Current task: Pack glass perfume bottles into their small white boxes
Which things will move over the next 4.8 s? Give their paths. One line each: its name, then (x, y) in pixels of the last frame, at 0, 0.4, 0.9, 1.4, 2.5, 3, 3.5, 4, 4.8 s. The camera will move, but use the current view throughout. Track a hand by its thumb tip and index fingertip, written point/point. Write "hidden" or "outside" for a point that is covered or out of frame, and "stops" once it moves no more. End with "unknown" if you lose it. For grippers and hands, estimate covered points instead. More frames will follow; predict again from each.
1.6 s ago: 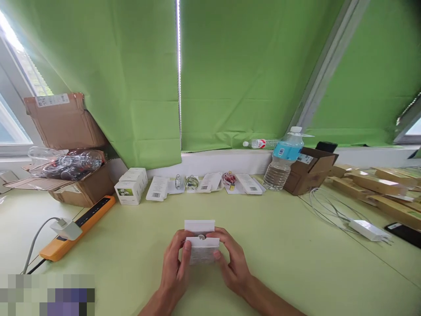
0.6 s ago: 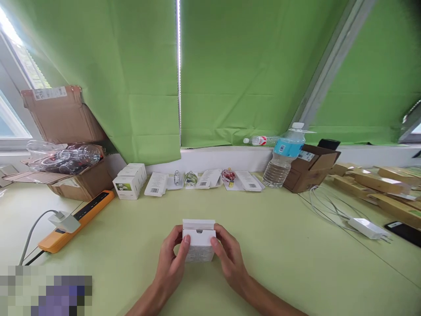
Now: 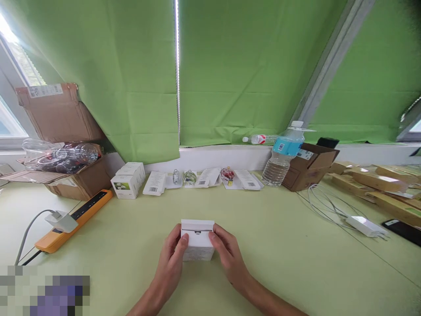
left hand: (188, 234)/(195, 233) (188, 233)/(194, 237) (189, 233)/(194, 241) (186, 237)/(192, 228) (192, 242)/(196, 229) stops
right hand: (211, 233)/(204, 241) (210, 230)/(208, 244) (211, 230)/(206, 243) (214, 235)/(203, 228) (209, 243)/(203, 229) (207, 245)/(203, 229) (208, 245)/(204, 231) (208, 244)/(204, 233) (212, 240)/(204, 233)

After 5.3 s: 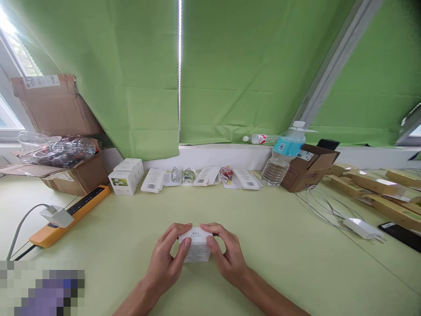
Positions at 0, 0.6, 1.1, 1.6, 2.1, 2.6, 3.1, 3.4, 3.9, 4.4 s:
left hand: (188, 240)/(193, 230) (188, 241)/(193, 232) (188, 241)/(193, 232) (188, 240)/(192, 232) (182, 236)/(189, 230) (188, 238)/(193, 237) (191, 241)/(191, 243) (190, 241)/(191, 244) (190, 242)/(189, 246) (190, 241)/(190, 242)
right hand: (210, 239)/(201, 231) (208, 239)/(201, 230) (208, 240)/(201, 231) (209, 239)/(201, 231) (207, 238)/(199, 226) (208, 234)/(201, 220) stops

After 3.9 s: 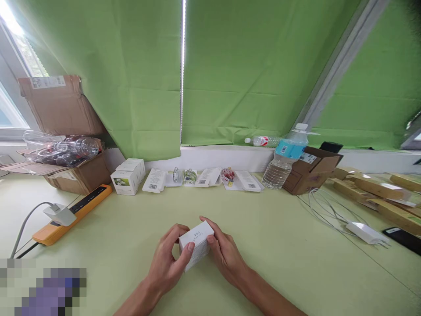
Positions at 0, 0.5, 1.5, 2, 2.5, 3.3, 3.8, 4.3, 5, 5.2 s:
small white perfume box: (196, 243) (195, 242) (194, 241) (194, 239) (194, 239) (191, 237) (189, 237) (190, 235) stops
left hand: (192, 243)/(190, 247) (192, 242)/(192, 244) (193, 244)/(199, 227) (199, 249)/(199, 221) (189, 244)/(193, 220) (193, 242)/(191, 216) (197, 243)/(190, 217) (198, 245)/(188, 216) stops
right hand: (208, 236)/(200, 220) (203, 240)/(199, 220) (201, 240)/(197, 239) (201, 239)/(196, 238) (202, 236)/(194, 221) (199, 242)/(199, 215) unknown

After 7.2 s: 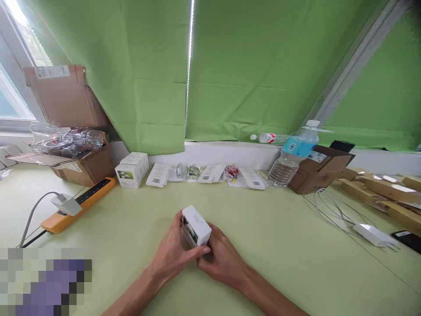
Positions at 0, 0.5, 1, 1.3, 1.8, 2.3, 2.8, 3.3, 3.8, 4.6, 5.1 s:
small white perfume box: (196, 227) (196, 228) (196, 228) (196, 226) (196, 224) (198, 222) (191, 218) (161, 199) (137, 189) (129, 179) (127, 179)
left hand: (204, 247)/(190, 213) (204, 245)/(190, 213) (207, 247)/(190, 213) (206, 244)/(189, 217) (194, 231)/(191, 217) (193, 228)/(192, 216) (176, 211)/(184, 214) (147, 201)/(142, 196) (146, 200)/(137, 197) (139, 199)/(130, 193) unknown
right hand: (204, 257)/(192, 239) (204, 256)/(191, 236) (204, 257)/(191, 234) (202, 250)/(195, 233) (202, 236)/(201, 220) (207, 232)/(210, 207) (197, 229)/(200, 207) (165, 211)/(167, 190) (142, 197)/(145, 178) (128, 187)/(134, 168) unknown

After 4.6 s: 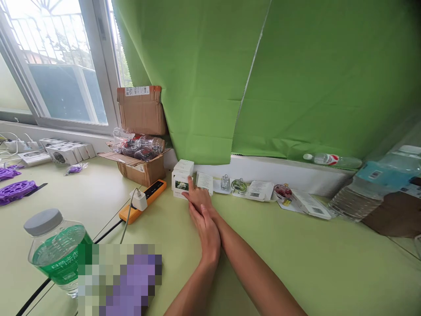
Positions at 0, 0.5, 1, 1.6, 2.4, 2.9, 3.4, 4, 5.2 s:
red glass perfume bottle with cord: (284, 192) (284, 192) (284, 192) (284, 192) (284, 192) (284, 192) (284, 192) (289, 200) (286, 231)
stack of flattened white boxes: (312, 205) (312, 205) (312, 205) (312, 205) (312, 205) (312, 205) (312, 205) (321, 214) (330, 255)
white paper sheet: (290, 205) (290, 205) (290, 205) (290, 205) (290, 205) (290, 205) (290, 206) (295, 213) (294, 248)

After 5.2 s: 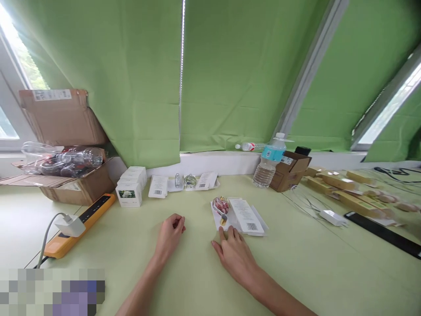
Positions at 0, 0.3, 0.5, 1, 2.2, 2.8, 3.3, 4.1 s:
red glass perfume bottle with cord: (221, 209) (213, 214) (206, 217) (193, 219) (181, 211) (179, 207) stops
stack of flattened white boxes: (247, 217) (241, 222) (234, 225) (221, 224) (206, 215) (203, 212) stops
white paper sheet: (228, 220) (220, 226) (213, 230) (201, 231) (188, 222) stops
left hand: (186, 219)/(185, 227) (185, 219)/(185, 227) (185, 218)/(186, 226) (185, 217)/(186, 225) (179, 212)/(180, 218) (180, 212)/(178, 214) (184, 221)/(172, 202) (182, 216)/(173, 197)
right hand: (217, 240)/(221, 228) (208, 251)/(212, 235) (200, 260)/(206, 240) (186, 265)/(193, 242) (171, 257)/(180, 234) stops

